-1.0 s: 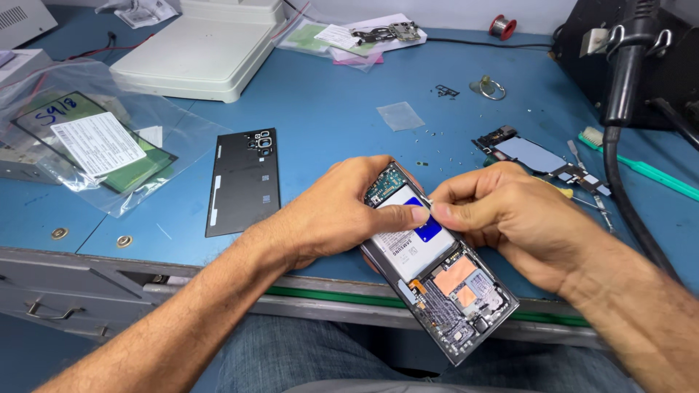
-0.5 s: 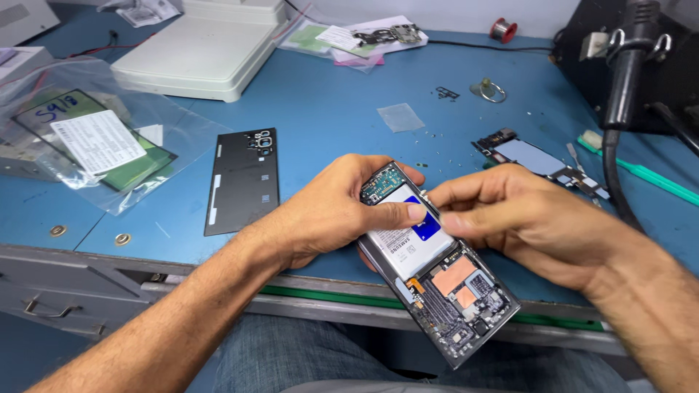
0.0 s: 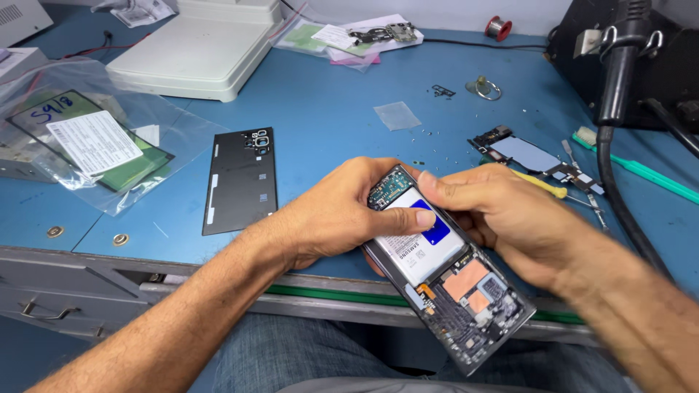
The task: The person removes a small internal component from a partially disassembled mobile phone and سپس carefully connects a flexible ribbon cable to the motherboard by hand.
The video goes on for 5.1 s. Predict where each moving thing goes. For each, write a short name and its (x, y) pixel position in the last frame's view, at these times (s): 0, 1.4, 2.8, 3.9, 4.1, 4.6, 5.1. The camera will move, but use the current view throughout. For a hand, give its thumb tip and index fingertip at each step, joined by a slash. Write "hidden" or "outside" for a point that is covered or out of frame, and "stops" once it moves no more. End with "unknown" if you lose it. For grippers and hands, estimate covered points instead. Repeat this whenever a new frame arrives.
left hand: (431, 220)/(425, 202) (425, 222)/(429, 192) (431, 220)/(394, 177) stops
right hand: (427, 174)/(422, 222) (426, 171)/(418, 217) (446, 182)/(417, 160) (439, 178)/(416, 177) (435, 160)/(402, 168) (440, 171)/(417, 172) (444, 181)/(412, 170)

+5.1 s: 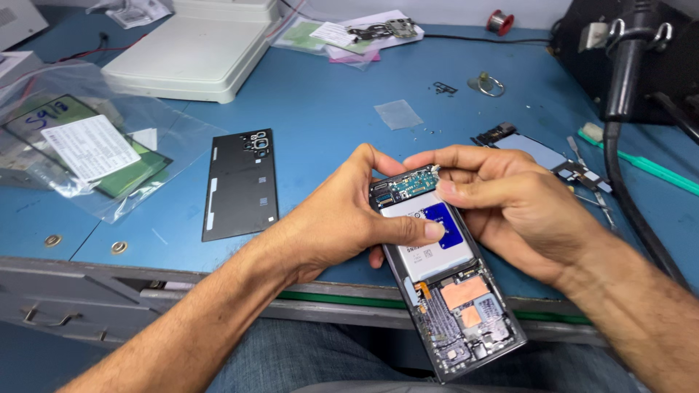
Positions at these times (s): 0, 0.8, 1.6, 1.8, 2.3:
left hand: (432, 227)/(398, 181) (436, 231)/(405, 181) (436, 234)/(403, 183) (437, 243)/(408, 192) (433, 240)/(405, 190)
right hand: (448, 181)/(415, 171) (447, 179)/(417, 172) (456, 181)/(421, 178) (443, 172)/(424, 186) (450, 186)/(413, 181)

